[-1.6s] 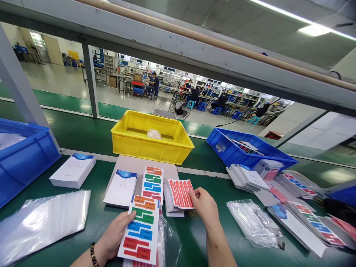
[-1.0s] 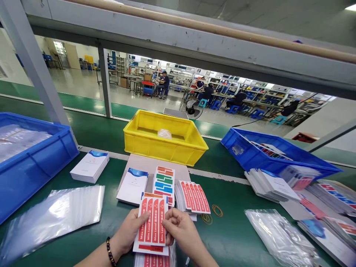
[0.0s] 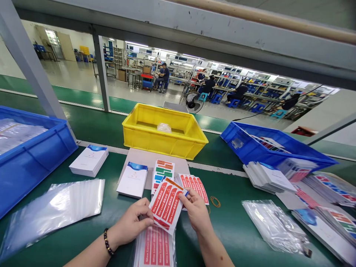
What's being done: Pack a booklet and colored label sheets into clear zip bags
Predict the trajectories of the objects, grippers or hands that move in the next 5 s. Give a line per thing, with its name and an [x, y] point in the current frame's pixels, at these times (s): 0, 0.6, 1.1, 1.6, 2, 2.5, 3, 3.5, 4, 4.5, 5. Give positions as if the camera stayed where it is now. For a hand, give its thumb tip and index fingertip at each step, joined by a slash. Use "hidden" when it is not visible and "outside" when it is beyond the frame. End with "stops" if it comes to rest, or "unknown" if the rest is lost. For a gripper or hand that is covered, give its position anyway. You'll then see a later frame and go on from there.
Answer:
red label sheet: [167, 202] [165, 205] [159, 220] [154, 244] [154, 246] [153, 249] [154, 250] [154, 243] stops
multicolored label sheet with booklet: [166, 207] [165, 210] [159, 223] [155, 242] [154, 244] [154, 246] [154, 248] [154, 243] hidden hidden hidden
clear zip bag: hidden hidden hidden hidden hidden hidden hidden hidden hidden [59, 209] [108, 217]
left hand: [156, 221]/[154, 228] [156, 219]/[154, 226] [154, 214]/[153, 222] [155, 211]/[152, 210] [154, 211]/[148, 217] [153, 215]/[152, 212] [155, 214]/[151, 220] [144, 203]/[147, 198] [132, 202]/[138, 202] [61, 210]/[48, 221] [110, 214]/[100, 230]

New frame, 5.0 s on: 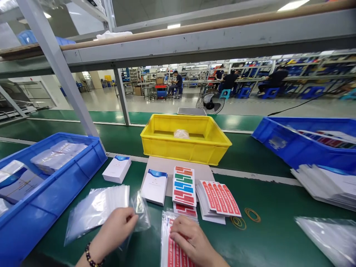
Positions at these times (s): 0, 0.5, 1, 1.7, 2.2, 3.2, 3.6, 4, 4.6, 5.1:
clear zip bag: [133, 217] [159, 222] [157, 218] [173, 226] [169, 232] [159, 240] stops
white and blue booklet: [155, 185] [155, 185] [155, 185] [155, 185] [155, 185] [168, 208] [172, 220] [175, 231] [175, 228] [174, 222]
multicolored label sheet: [184, 185] [184, 185] [184, 185] [184, 185] [184, 185] [184, 185] [184, 184] [189, 195] [175, 225] [174, 220]
red label sheet: [220, 198] [220, 198] [220, 198] [220, 198] [220, 198] [220, 198] [220, 198] [220, 198] [217, 197] [197, 206]
left hand: [136, 215]/[129, 228] [177, 208]/[172, 222] [178, 218]/[169, 227] [170, 210]/[172, 214] [172, 231]/[172, 239] [162, 202]/[171, 200] [170, 223]/[178, 211] [169, 205]/[180, 214] [175, 211]/[179, 216] [168, 200]/[178, 210]
right hand: [171, 232]/[169, 234] [178, 227]/[170, 210] [178, 221]/[183, 233] [183, 221]/[179, 225] [181, 211]/[178, 215] [184, 204]/[179, 204] [189, 173]/[190, 173] [198, 176]/[201, 182] [226, 191]/[231, 197] [204, 199]/[208, 206]

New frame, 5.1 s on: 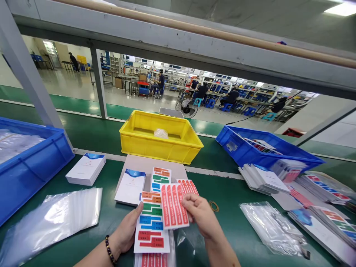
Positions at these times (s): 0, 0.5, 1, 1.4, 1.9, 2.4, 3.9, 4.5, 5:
clear zip bag: [159, 257] [159, 257] [155, 251] [154, 251] [155, 247] [156, 249] [154, 251] [156, 246] [158, 244]
white and blue booklet: [151, 225] [154, 228] [164, 205] [162, 213] hidden hidden hidden hidden hidden
multicolored label sheet: [151, 222] [154, 227] [164, 203] [162, 211] [158, 224] [156, 252] [154, 254] [157, 250] hidden
red label sheet: [174, 205] [153, 222] [164, 200] [162, 208] [157, 223] [156, 256] [153, 259] [157, 254] [158, 250]
left hand: [147, 203]/[156, 212] [154, 217]/[159, 219] [157, 235]/[158, 245] [155, 225]/[155, 230] [154, 222]/[155, 229] [154, 218]/[150, 219] [154, 220]/[151, 225] [139, 205]/[143, 202] [122, 209]/[124, 218]
right hand: [181, 199]/[183, 205] [167, 205]/[168, 203] [179, 194]/[179, 194] [175, 199]/[175, 192] [167, 208]/[165, 202] [164, 222]/[159, 213] [158, 220]/[160, 227] [165, 211]/[162, 208] [167, 210]/[164, 213]

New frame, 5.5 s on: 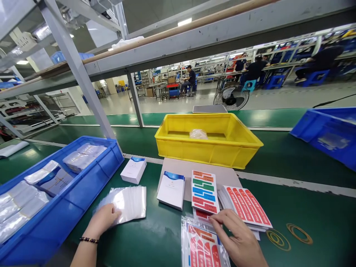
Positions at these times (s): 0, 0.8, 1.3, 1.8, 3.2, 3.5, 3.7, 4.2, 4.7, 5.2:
clear zip bag: hidden [187, 229] [184, 222] [205, 238] [196, 249] [191, 250] [194, 251] [213, 251] stops
white and blue booklet: [171, 188] [171, 188] [171, 188] [171, 188] [170, 188] [169, 188] [170, 189] [185, 213] [193, 225] [194, 232]
multicolored label sheet: [204, 191] [204, 191] [204, 191] [204, 191] [204, 191] [204, 191] [204, 191] [204, 191] [205, 189] [211, 176]
right hand: [213, 221]/[210, 223] [201, 230]/[189, 212] [199, 226]/[199, 235] [210, 220]/[211, 232] [173, 208]/[172, 197] [174, 204]/[172, 194] [175, 206]/[174, 203] [204, 215]/[196, 210] [210, 180]/[211, 177] [227, 169]/[223, 171]

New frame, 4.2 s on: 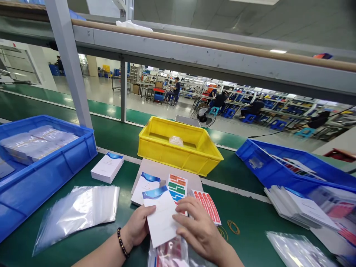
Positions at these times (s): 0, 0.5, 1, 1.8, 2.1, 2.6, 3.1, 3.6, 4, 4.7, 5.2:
white and blue booklet: [161, 215] [168, 227] [167, 234] [171, 235] [172, 234] [171, 233] [170, 231] [170, 233] [173, 244] [186, 212] [183, 222]
multicolored label sheet: [177, 188] [177, 192] [185, 180] [170, 232] [170, 231] [169, 231] [169, 229] [169, 231] [171, 240] [185, 211] [182, 220]
red label sheet: [207, 206] [207, 206] [207, 206] [205, 205] [203, 203] [205, 203] [212, 208] [169, 224] [171, 234] [187, 208] [182, 217]
left hand: [157, 203]/[168, 205] [169, 225]/[176, 216] [169, 223]/[173, 222] [175, 221]/[174, 224] [175, 220]/[175, 224] [175, 220]/[174, 224] [173, 218]/[174, 220] [169, 215]/[176, 220] [174, 227]/[179, 229] [173, 235]/[175, 240] [173, 232]/[172, 240]
right hand: [181, 217]/[174, 213] [183, 184]/[184, 181] [200, 175]/[196, 177] [211, 200]/[214, 202] [201, 204]/[208, 203] [204, 204]/[208, 216] [223, 204]/[221, 207] [175, 216]/[180, 224] [182, 215]/[178, 207] [201, 206]/[198, 204] [196, 207]/[194, 206]

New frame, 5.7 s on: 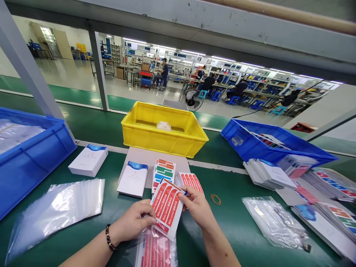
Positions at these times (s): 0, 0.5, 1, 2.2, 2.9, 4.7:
clear zip bag: [157, 245] [156, 242] [155, 237] [152, 241] [153, 243] outside
multicolored label sheet: [166, 208] [161, 213] [154, 223] [151, 245] [151, 246] hidden
red label sheet: [167, 204] [161, 210] [155, 218] [151, 238] [153, 240] outside
stack of filled zip bags: [157, 253] [157, 253] [157, 253] [157, 253] [157, 253] outside
left hand: [160, 220]/[158, 226] [158, 217]/[155, 224] [156, 210]/[154, 217] [156, 206]/[151, 211] [157, 222]/[164, 210] unknown
right hand: [177, 193]/[177, 193] [172, 197]/[170, 192] [167, 202]/[164, 196] [162, 208]/[165, 214] [169, 197]/[165, 197] outside/[165, 231]

